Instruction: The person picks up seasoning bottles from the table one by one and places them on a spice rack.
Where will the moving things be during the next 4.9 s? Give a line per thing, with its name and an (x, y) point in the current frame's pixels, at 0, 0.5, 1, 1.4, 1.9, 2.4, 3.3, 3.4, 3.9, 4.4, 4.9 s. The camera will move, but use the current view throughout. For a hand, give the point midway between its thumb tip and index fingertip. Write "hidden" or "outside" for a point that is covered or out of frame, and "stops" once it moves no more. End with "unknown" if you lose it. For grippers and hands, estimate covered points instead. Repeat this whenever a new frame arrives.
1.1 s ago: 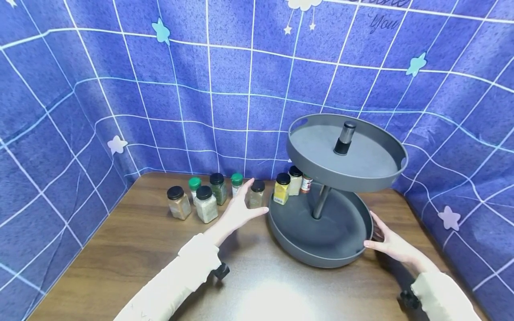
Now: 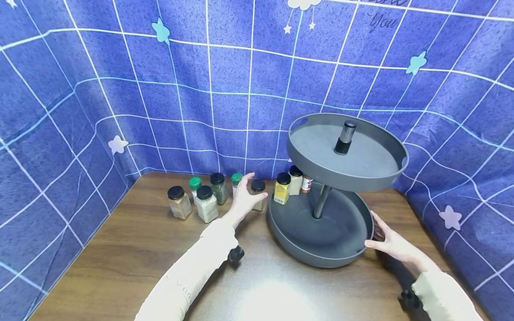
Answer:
black-lidded jar of tan spice: (259, 194) (258, 194) (258, 194) (258, 194) (258, 194) (257, 190) (264, 183) (265, 183) (273, 184) (281, 187) (282, 191)
left hand: (255, 183) (257, 186) (256, 190) (257, 189) (257, 189) (258, 184) (264, 177) (266, 177) (274, 178) (282, 180) (283, 186)

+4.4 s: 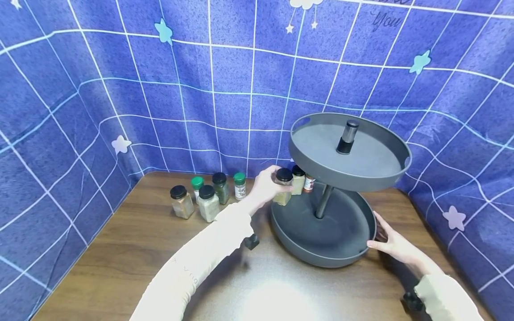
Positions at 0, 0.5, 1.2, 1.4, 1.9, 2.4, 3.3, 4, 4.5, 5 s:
black-lidded jar of tan spice: (283, 186) (284, 191) (282, 197) stops
left hand: (284, 180) (285, 185) (282, 192) (281, 193) (281, 194) (280, 194) (275, 192) (264, 189) (247, 185) (221, 190)

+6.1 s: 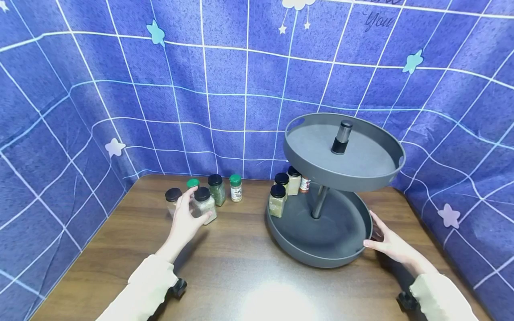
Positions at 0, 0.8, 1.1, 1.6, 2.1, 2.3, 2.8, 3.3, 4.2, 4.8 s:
black-lidded jar of white seasoning: (205, 206) (205, 206) (205, 206) (205, 206) (209, 206) (212, 206) (218, 202) (228, 201) (248, 198) (268, 198)
left hand: (199, 200) (197, 200) (197, 200) (197, 200) (202, 200) (205, 199) (211, 195) (221, 193) (242, 189) (263, 190)

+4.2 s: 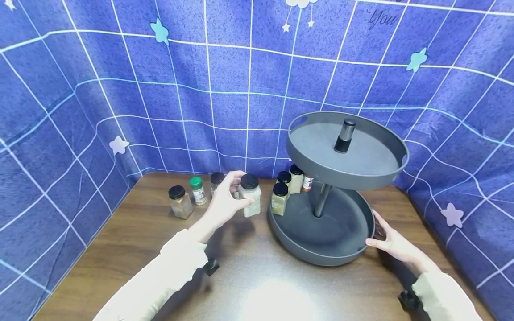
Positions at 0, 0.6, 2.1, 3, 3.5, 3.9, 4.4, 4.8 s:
black-lidded jar of white seasoning: (251, 196) (270, 197) (284, 207) stops
left hand: (244, 187) (265, 188) (281, 203) (279, 209) (279, 210) (273, 209) (268, 217) (268, 226)

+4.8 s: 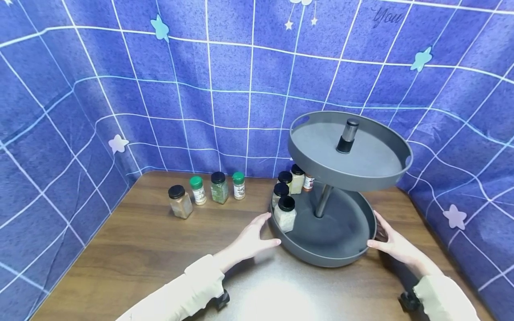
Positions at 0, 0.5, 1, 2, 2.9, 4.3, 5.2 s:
left hand: (269, 226) (271, 230) (271, 227) (269, 217) (269, 213) unknown

